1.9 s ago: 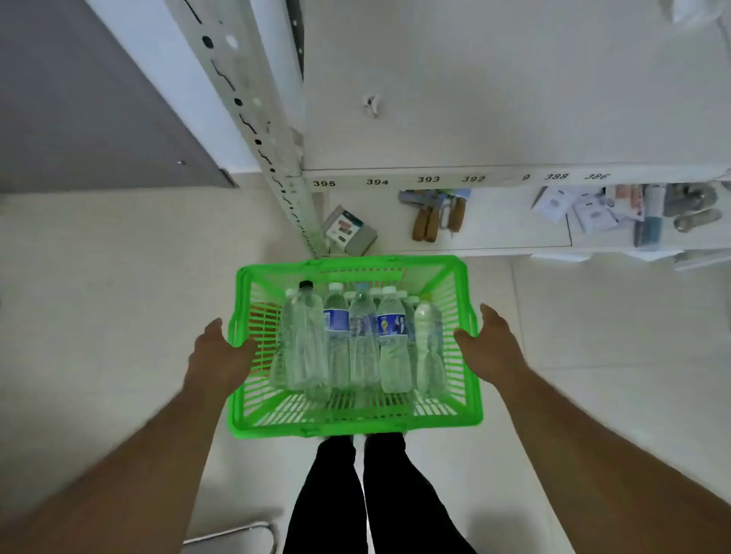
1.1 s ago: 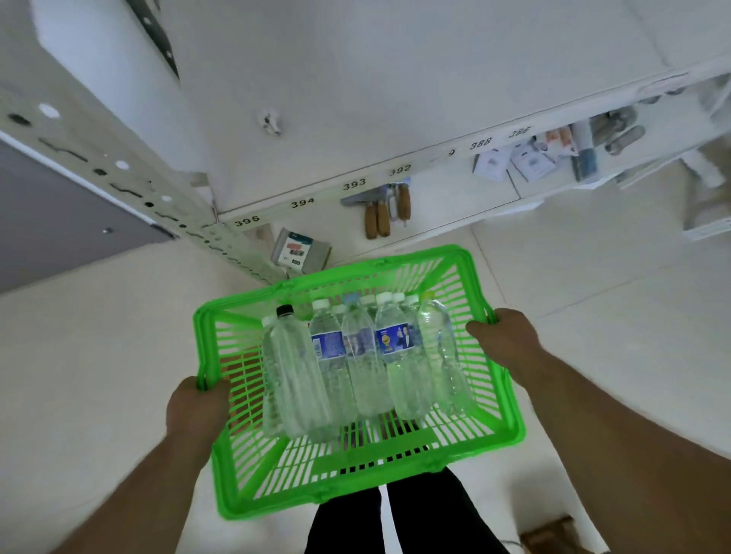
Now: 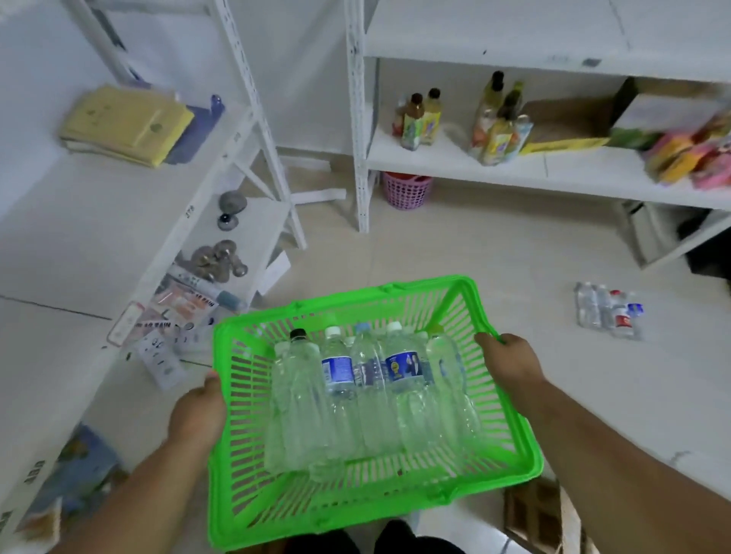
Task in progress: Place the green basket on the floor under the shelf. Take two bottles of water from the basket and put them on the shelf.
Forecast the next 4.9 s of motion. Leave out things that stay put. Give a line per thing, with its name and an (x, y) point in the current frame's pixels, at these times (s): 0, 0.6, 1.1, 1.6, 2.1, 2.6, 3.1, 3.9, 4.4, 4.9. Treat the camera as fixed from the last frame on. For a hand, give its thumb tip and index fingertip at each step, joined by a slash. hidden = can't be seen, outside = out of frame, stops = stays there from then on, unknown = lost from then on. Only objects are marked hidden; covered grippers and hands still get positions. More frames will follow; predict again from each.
green plastic basket: (368, 409) (411, 283) (428, 237) (431, 238) (418, 255) (417, 259) stops
clear bottle with black cap: (308, 402) (308, 402) (308, 402) (308, 402) (308, 402) (308, 402) (308, 402) (391, 237) (392, 232) (403, 164)
white-capped bottle with blue label: (342, 391) (342, 391) (342, 391) (342, 391) (342, 391) (342, 391) (342, 391) (406, 240) (408, 237) (431, 155)
left hand: (205, 378)/(215, 397) (309, 211)/(305, 240) (352, 168)/(348, 193) (375, 183)/(372, 204) (374, 210)/(369, 227) (374, 218)/(369, 232) (412, 232)/(390, 238) (397, 241)/(387, 243) (399, 236)/(392, 239) (411, 174)/(403, 172)
right hand: (477, 334)/(486, 358) (527, 222)/(513, 252) (532, 187)/(517, 213) (510, 203)/(499, 221) (481, 230)/(474, 243) (474, 236)/(472, 248) (425, 235)/(426, 239) (402, 231)/(410, 235) (406, 227)/(417, 231) (429, 146)/(432, 148)

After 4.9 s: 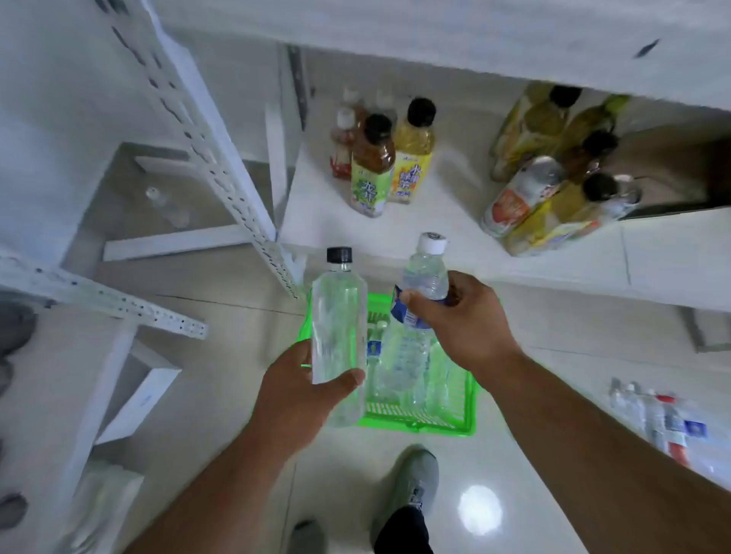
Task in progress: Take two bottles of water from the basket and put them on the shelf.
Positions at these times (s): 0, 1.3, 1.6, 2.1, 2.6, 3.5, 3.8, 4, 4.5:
clear bottle with black cap: (339, 335) hidden hidden hidden hidden outside outside outside outside
white-capped bottle with blue label: (411, 318) hidden hidden hidden outside outside outside outside outside

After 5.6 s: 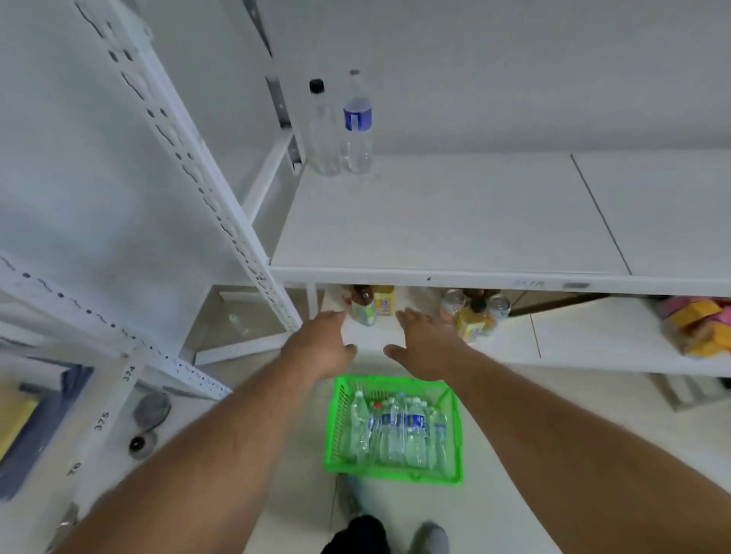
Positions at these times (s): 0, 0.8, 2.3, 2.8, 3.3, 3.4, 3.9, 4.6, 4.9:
clear bottle with blue cap: (397, 430) (397, 430) (393, 426) (370, 402) (334, 362) (327, 354) (305, 296) (309, 175) (314, 165)
white-capped bottle with blue and yellow label: (416, 432) (416, 432) (416, 432) (407, 396) (379, 349) (379, 335) (380, 267) (356, 156) (357, 145)
left hand: (355, 346)/(342, 313) (358, 427)/(344, 407) (400, 438)/(387, 435) (378, 421)/(370, 415) (338, 400)/(332, 378) (332, 396)/(326, 372) (324, 343)/(309, 312) (324, 209)/(309, 192) (328, 195)/(318, 177)
right hand: (384, 344)/(400, 309) (405, 415)/(429, 402) (409, 418)/(416, 424) (401, 384)/(406, 386) (370, 334)/(373, 324) (368, 318)/(371, 310) (362, 239)/(369, 228) (342, 133)/(351, 126) (346, 128)/(353, 122)

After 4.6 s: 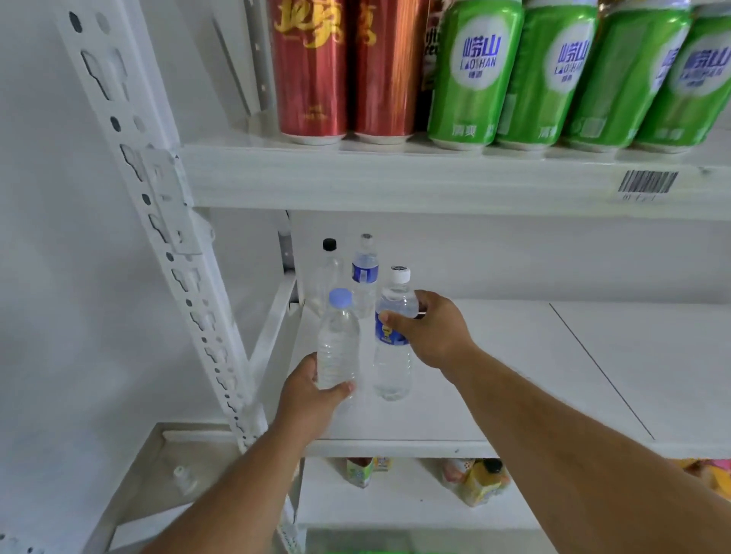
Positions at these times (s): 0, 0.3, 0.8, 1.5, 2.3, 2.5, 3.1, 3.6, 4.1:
clear bottle with blue cap: (338, 346) (334, 325) (333, 301) stops
white-capped bottle with blue and yellow label: (395, 334) (382, 312) (364, 291) stops
left hand: (354, 383)/(338, 365) (347, 357)/(339, 340) (345, 324)/(334, 309) (341, 319)/(332, 300) (334, 337)/(318, 318) (337, 354)/(318, 325) (347, 489)/(343, 442) outside outside
right hand: (385, 314)/(391, 306) (374, 297)/(380, 291) (357, 283)/(361, 279) (358, 284)/(361, 279) (362, 290)/(375, 282) (369, 317)/(390, 300) (388, 501)/(405, 444) outside outside

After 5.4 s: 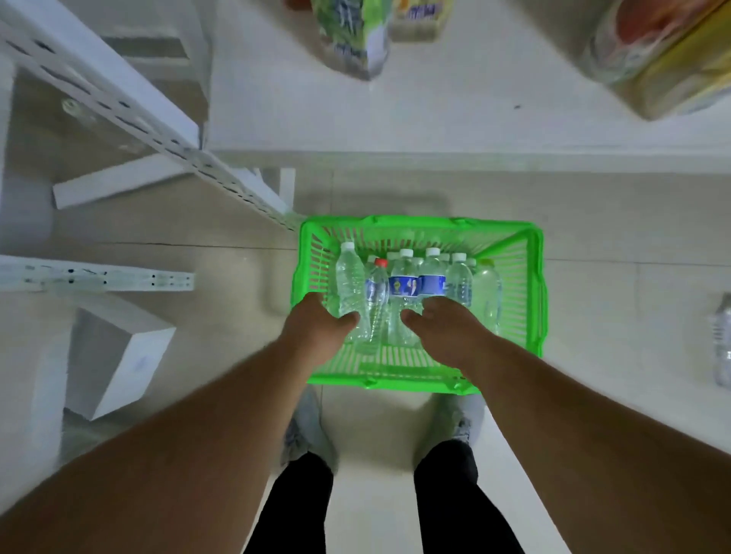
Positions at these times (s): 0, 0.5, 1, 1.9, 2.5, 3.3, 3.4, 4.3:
unlabelled bottle with white cap: (351, 289) (351, 289) (340, 310) (345, 289) hidden hidden hidden hidden
clear bottle with red cap: (376, 304) (376, 304) (369, 303) (411, 253) hidden hidden hidden hidden
left hand: (361, 313)/(324, 301) (372, 306)/(343, 307) (355, 323)/(341, 332) (374, 336)/(349, 312) unknown
right hand: (402, 310)/(414, 318) (391, 294)/(399, 301) (369, 289)/(373, 293) (397, 221)/(416, 229) unknown

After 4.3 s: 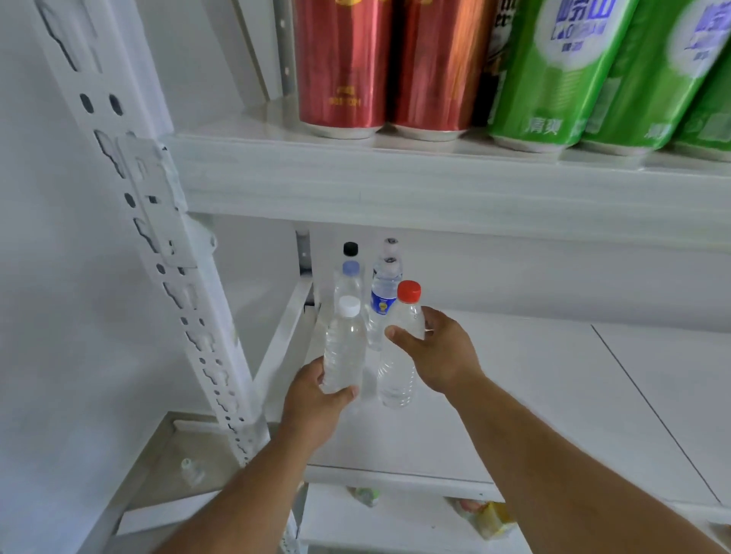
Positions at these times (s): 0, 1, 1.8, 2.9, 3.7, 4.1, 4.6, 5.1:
unlabelled bottle with white cap: (344, 352) (349, 322) (351, 327) (351, 327) (351, 327) hidden hidden hidden
clear bottle with red cap: (401, 345) (388, 322) (389, 329) (389, 329) (389, 329) hidden hidden hidden
left hand: (359, 386)/(344, 361) (359, 352)/(344, 329) (360, 405)/(342, 360) outside outside outside outside outside
right hand: (390, 324)/(402, 314) (379, 316)/(390, 296) (390, 383)/(416, 360) outside outside outside outside outside

